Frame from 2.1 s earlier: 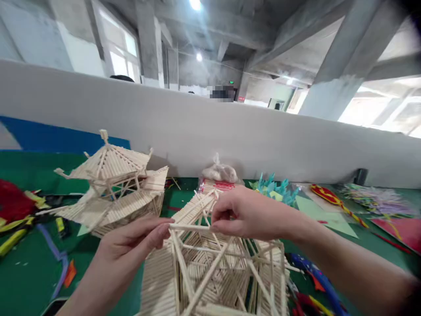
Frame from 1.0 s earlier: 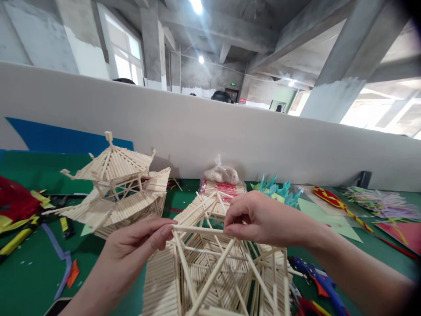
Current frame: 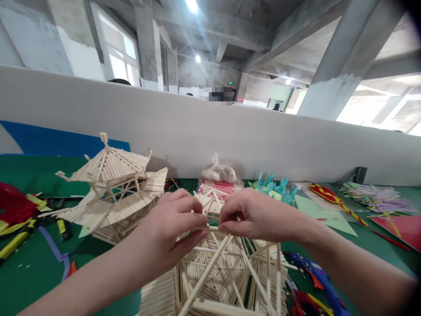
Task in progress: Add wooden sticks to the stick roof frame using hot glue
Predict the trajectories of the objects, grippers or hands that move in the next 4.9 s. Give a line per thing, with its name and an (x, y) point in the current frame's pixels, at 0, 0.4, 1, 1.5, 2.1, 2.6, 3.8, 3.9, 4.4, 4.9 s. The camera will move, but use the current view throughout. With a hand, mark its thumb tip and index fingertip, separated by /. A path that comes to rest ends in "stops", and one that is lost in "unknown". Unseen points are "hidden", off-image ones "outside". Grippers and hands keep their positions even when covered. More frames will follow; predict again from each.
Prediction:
short wooden stick: (209, 228) hidden hidden hidden hidden hidden (191, 230) (191, 230) (183, 229) (185, 230)
left hand: (205, 226)/(212, 229) (213, 223)/(214, 235) (215, 224)/(214, 237) (215, 225)/(212, 240) (214, 227)/(219, 233) (217, 226)/(215, 239) (157, 229)/(161, 221) (163, 230)/(167, 222) (165, 225)/(172, 217) (170, 226)/(176, 221)
right hand: (227, 229)/(227, 237) (229, 225)/(237, 236) (226, 227)/(224, 237) (225, 228)/(222, 237) (230, 222)/(246, 230) (228, 227)/(227, 236) (214, 225)/(215, 235) (208, 227)/(216, 240) (192, 225)/(211, 233) (192, 228)/(210, 238)

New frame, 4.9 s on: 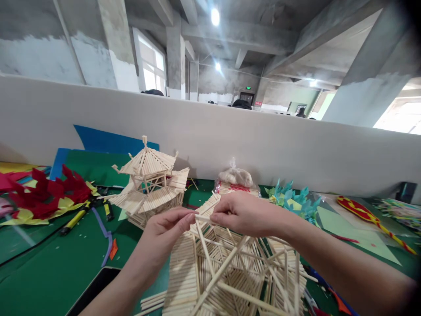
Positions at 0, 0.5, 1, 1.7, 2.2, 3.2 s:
short wooden stick: (209, 220) (213, 220) (213, 220) (214, 221) (219, 221) (214, 214)
right hand: (216, 219)/(231, 229) (218, 221)/(221, 232) (212, 210)/(201, 210) (210, 209)/(200, 212) (236, 192)/(226, 192) (226, 213)/(233, 222)

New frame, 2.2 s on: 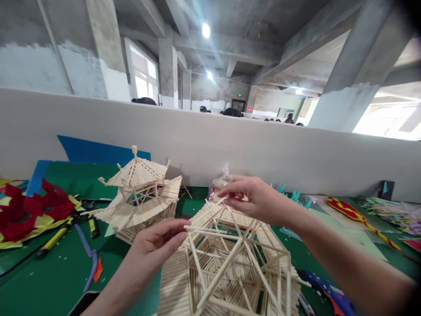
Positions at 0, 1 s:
short wooden stick: (212, 232) (206, 225)
right hand: (227, 202)/(218, 202) (218, 223)/(225, 232)

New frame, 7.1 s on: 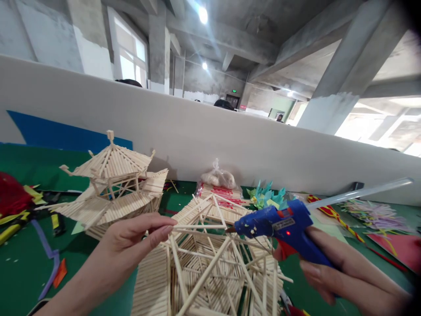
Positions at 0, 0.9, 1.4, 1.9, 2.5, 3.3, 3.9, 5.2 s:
blue hot glue gun: hidden (297, 221) (339, 231) (316, 292) (309, 290) stops

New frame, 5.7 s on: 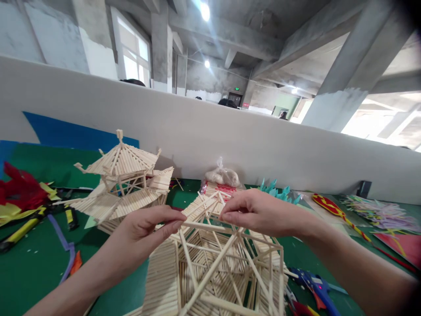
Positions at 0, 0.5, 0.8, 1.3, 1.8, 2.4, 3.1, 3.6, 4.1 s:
left hand: (181, 225)/(187, 224) (181, 225)/(188, 225) (181, 225)/(189, 223) (181, 225)/(187, 226) (181, 225)/(187, 226) (182, 225)/(187, 226) (181, 225)/(188, 225) (180, 226)/(185, 216) (179, 223)/(185, 223)
right hand: (229, 219)/(240, 233) (226, 230)/(229, 241) (226, 233)/(224, 239) (227, 233)/(224, 240) (227, 226)/(242, 231) (231, 235)/(231, 234) (237, 230)/(234, 238) (238, 232)/(240, 240) (237, 232)/(245, 240)

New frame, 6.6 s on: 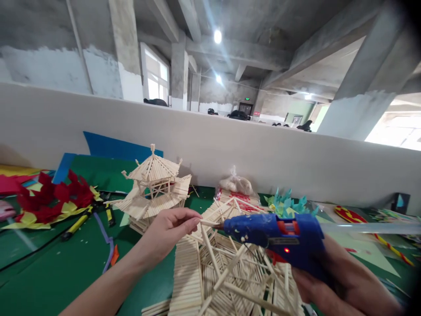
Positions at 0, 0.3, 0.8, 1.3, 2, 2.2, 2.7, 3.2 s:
short wooden stick: (213, 225) (203, 221) (203, 220) hidden hidden hidden hidden hidden
blue hot glue gun: (289, 239) (263, 228) (254, 227) (252, 229) (250, 232) (251, 235) stops
right hand: (297, 266)/(282, 236) (274, 253)/(263, 243) (267, 250)/(259, 236) (261, 254)/(253, 231) (258, 256)/(245, 230) (260, 256)/(247, 247) (257, 257)/(247, 248) (259, 254)/(244, 237)

